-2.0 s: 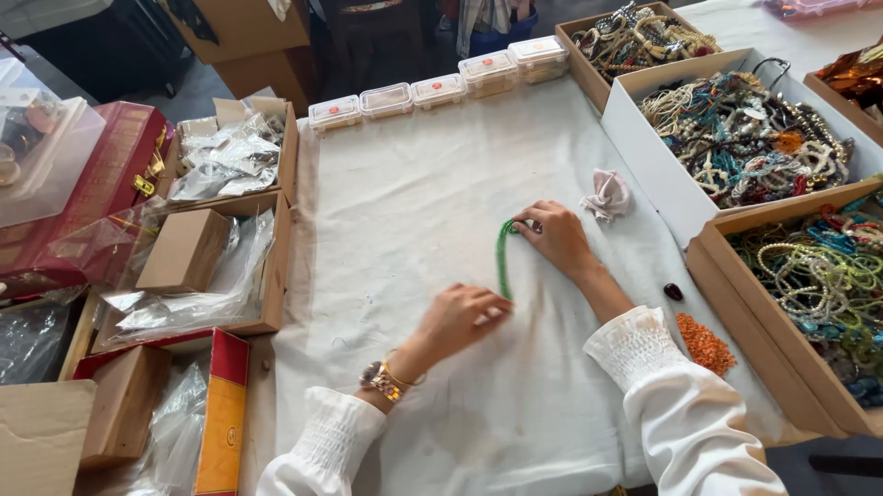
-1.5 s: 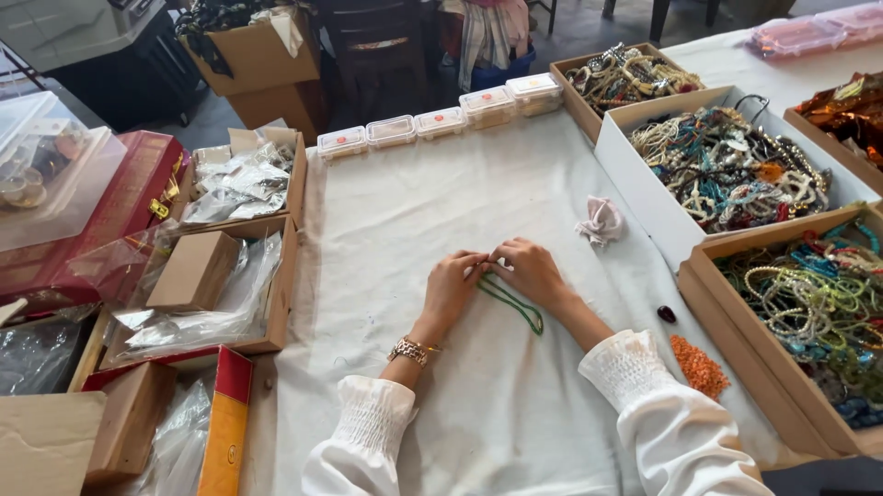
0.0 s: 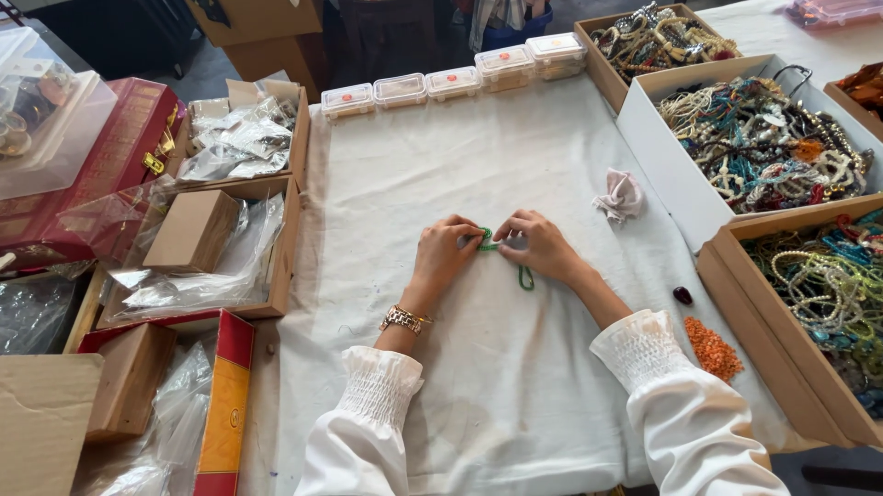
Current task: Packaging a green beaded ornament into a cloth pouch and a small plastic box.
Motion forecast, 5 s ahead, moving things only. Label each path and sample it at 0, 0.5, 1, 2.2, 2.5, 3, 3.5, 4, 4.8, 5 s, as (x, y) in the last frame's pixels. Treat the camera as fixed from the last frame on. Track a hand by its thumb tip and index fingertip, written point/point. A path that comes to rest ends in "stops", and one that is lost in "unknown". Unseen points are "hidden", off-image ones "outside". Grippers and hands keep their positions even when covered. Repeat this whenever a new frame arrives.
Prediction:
left hand: (480, 237)/(482, 233) (480, 238)/(482, 235) (479, 236)/(489, 215) (480, 240)/(489, 235) (479, 241)/(489, 235) (481, 241)/(491, 234) (481, 239)/(488, 233) (479, 239)/(484, 228) (474, 240)/(491, 211) (475, 237)/(489, 218)
right hand: (501, 249)/(498, 240) (506, 235)/(505, 231) (507, 238)/(500, 231) (508, 232)/(503, 229) (511, 232)/(499, 228) (506, 234)/(498, 227) (501, 244)/(484, 218) (499, 249)/(487, 220) (494, 249)/(485, 237) (494, 250)/(485, 238)

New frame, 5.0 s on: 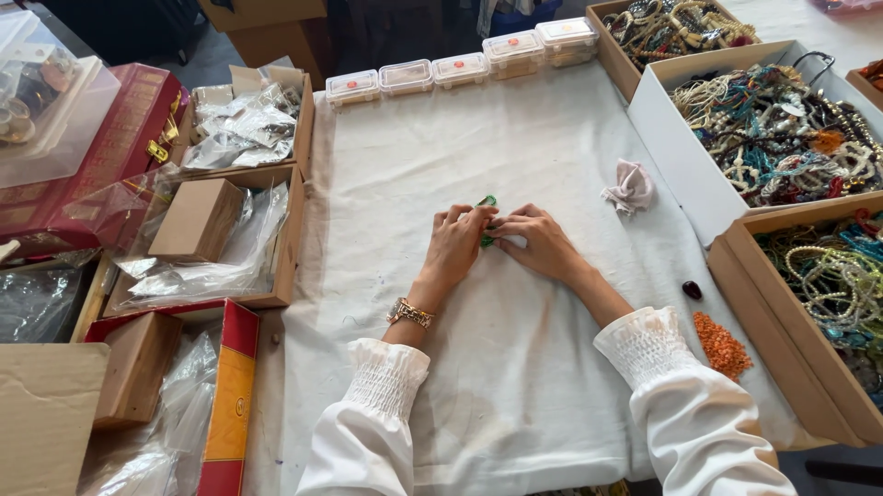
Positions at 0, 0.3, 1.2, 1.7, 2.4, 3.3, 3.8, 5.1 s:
left hand: (479, 231)/(493, 212) (472, 230)/(483, 215) (488, 224)/(481, 227) (491, 227)/(489, 221) (483, 234)/(485, 230) (490, 235)/(483, 231) (490, 234)/(488, 228) (494, 239)/(486, 215)
right hand: (498, 244)/(489, 232) (497, 243)/(489, 233) (503, 232)/(497, 223) (504, 228)/(501, 216) (505, 231)/(497, 220) (501, 237)/(498, 226) (504, 225)/(500, 215) (514, 217)/(507, 206)

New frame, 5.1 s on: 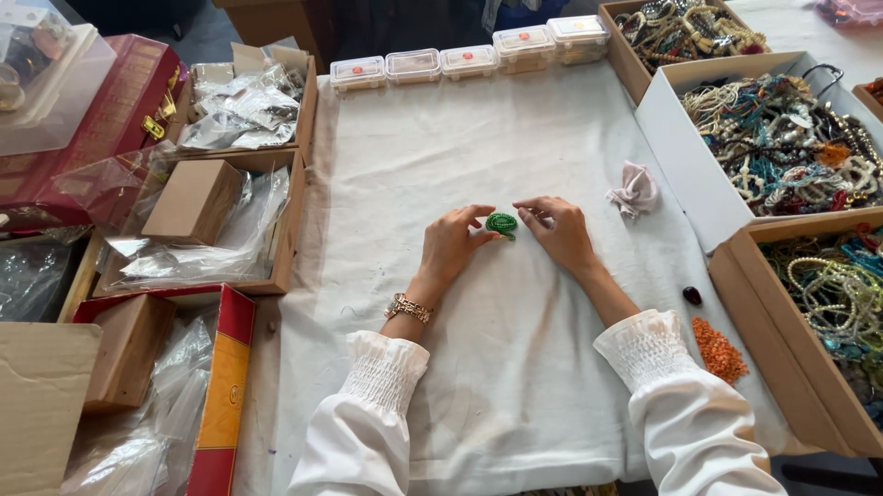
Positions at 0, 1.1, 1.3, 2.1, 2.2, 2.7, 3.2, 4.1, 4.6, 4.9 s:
left hand: (500, 234)/(493, 210) (487, 212)/(480, 204) (482, 209)/(479, 204) (485, 213)/(484, 209) (486, 212)/(485, 208) (488, 211)/(487, 205) (489, 205)/(485, 196) (235, 301)/(231, 303) (201, 329)/(191, 326) (215, 322)/(188, 320)
right hand: (521, 213)/(514, 202) (518, 217)/(508, 199) (514, 218)/(507, 204) (511, 222)/(508, 209) (514, 223)/(509, 208) (515, 226)/(511, 211) (509, 221)/(505, 206) (499, 232)/(500, 215) stops

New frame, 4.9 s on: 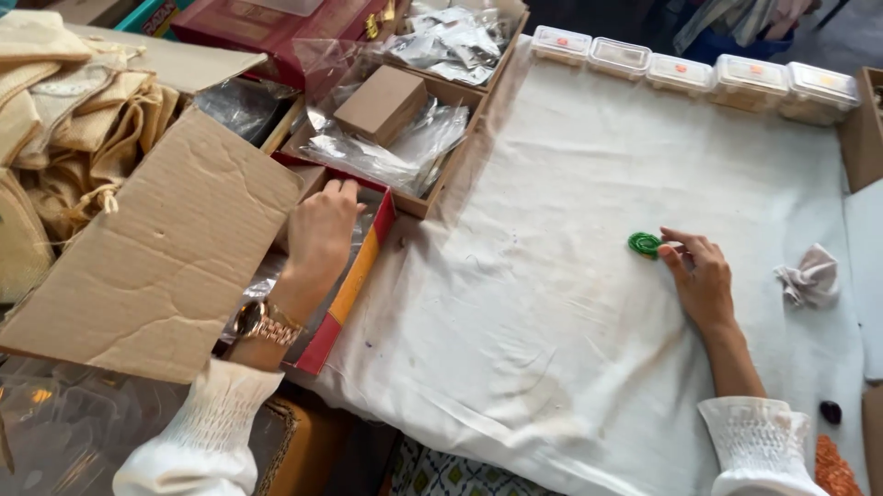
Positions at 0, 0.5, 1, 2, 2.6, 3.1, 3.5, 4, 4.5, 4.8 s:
small clear plastic bag: hidden (352, 216) (461, 219) (656, 226) (661, 225) (664, 212) (645, 229) (649, 240) (665, 225) (663, 226)
left hand: (364, 210)/(345, 199) (358, 245)/(358, 215) (569, 207)/(594, 176) (651, 203)/(641, 198) (660, 228)/(652, 215) (641, 211)/(639, 215) (655, 226)/(638, 223) (653, 233)/(642, 229) (664, 224)/(660, 215) (668, 228)/(656, 208)
right hand: (659, 245)/(664, 229) (662, 248)/(669, 231) (698, 228)/(692, 209) (662, 227)/(662, 201) (670, 219)/(675, 192) (679, 218)/(693, 193) (652, 220)/(656, 222) (668, 226)/(660, 228) (672, 213)/(662, 215) (672, 216)/(661, 212)

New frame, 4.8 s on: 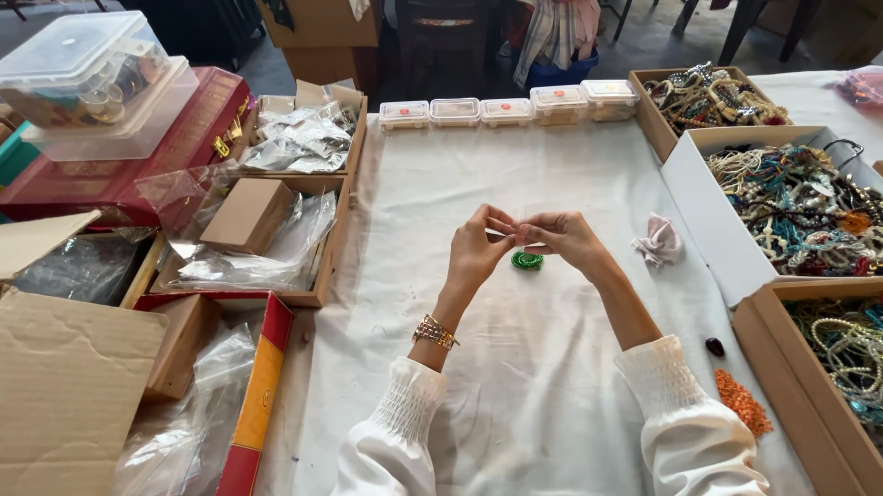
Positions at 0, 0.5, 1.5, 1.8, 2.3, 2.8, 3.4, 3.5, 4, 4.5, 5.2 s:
left hand: (523, 236)/(508, 223) (528, 245)/(514, 229) (518, 242)/(502, 208) (506, 240)/(497, 210) (517, 236)/(506, 211) (498, 242)/(499, 217) (534, 265)/(513, 202) (526, 255)/(514, 209) (521, 250)/(510, 214) (529, 257)/(516, 212) (524, 253)/(517, 209)
right hand: (524, 224)/(517, 224) (519, 230)/(524, 221) (520, 239)/(532, 219) (520, 244)/(530, 227) (520, 241)/(526, 223) (522, 244)/(523, 229) (523, 225)/(523, 216) (526, 225)/(529, 216) (528, 231)/(533, 221) (518, 242)/(513, 222) (521, 233)/(515, 227)

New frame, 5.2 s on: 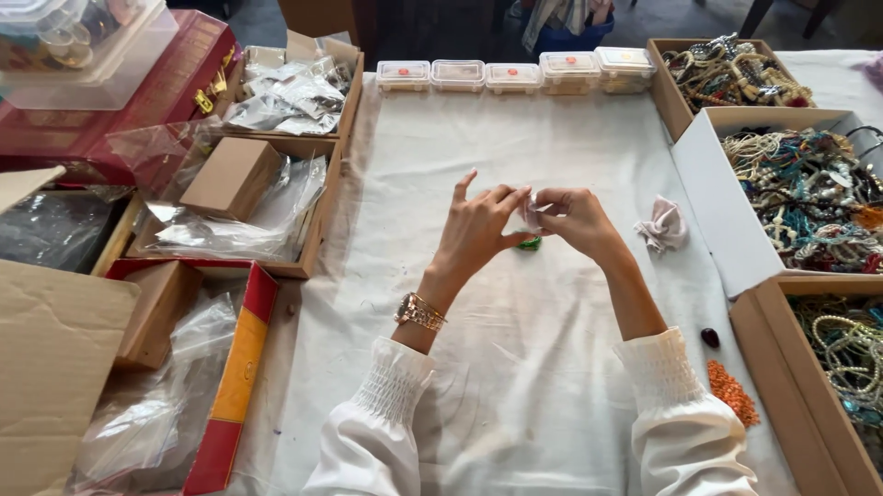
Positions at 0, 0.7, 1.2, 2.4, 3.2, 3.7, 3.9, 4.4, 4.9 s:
green beaded necklace: (528, 242) (528, 242) (534, 232) (539, 224) (553, 222) (550, 218) (550, 215) (546, 218) (537, 212)
small clear plastic bag: (528, 214) (508, 203) (511, 212) (513, 214) (511, 213) (514, 218) (522, 222) (527, 220) (531, 215)
left hand: (532, 235)/(528, 186) (514, 227)/(503, 187) (518, 232)/(511, 193) (521, 237)/(510, 199) (518, 237)/(507, 199) (522, 241)/(511, 201) (531, 247)/(522, 207) (535, 242)/(523, 203) (538, 236)/(528, 197)
right hand: (531, 212)/(524, 205) (533, 248)/(529, 214) (534, 243)/(529, 229) (548, 227)/(547, 220) (546, 224)/(552, 213) (545, 211)/(542, 210) (545, 212)/(540, 211) (544, 217)/(538, 211) (543, 215)/(540, 198)

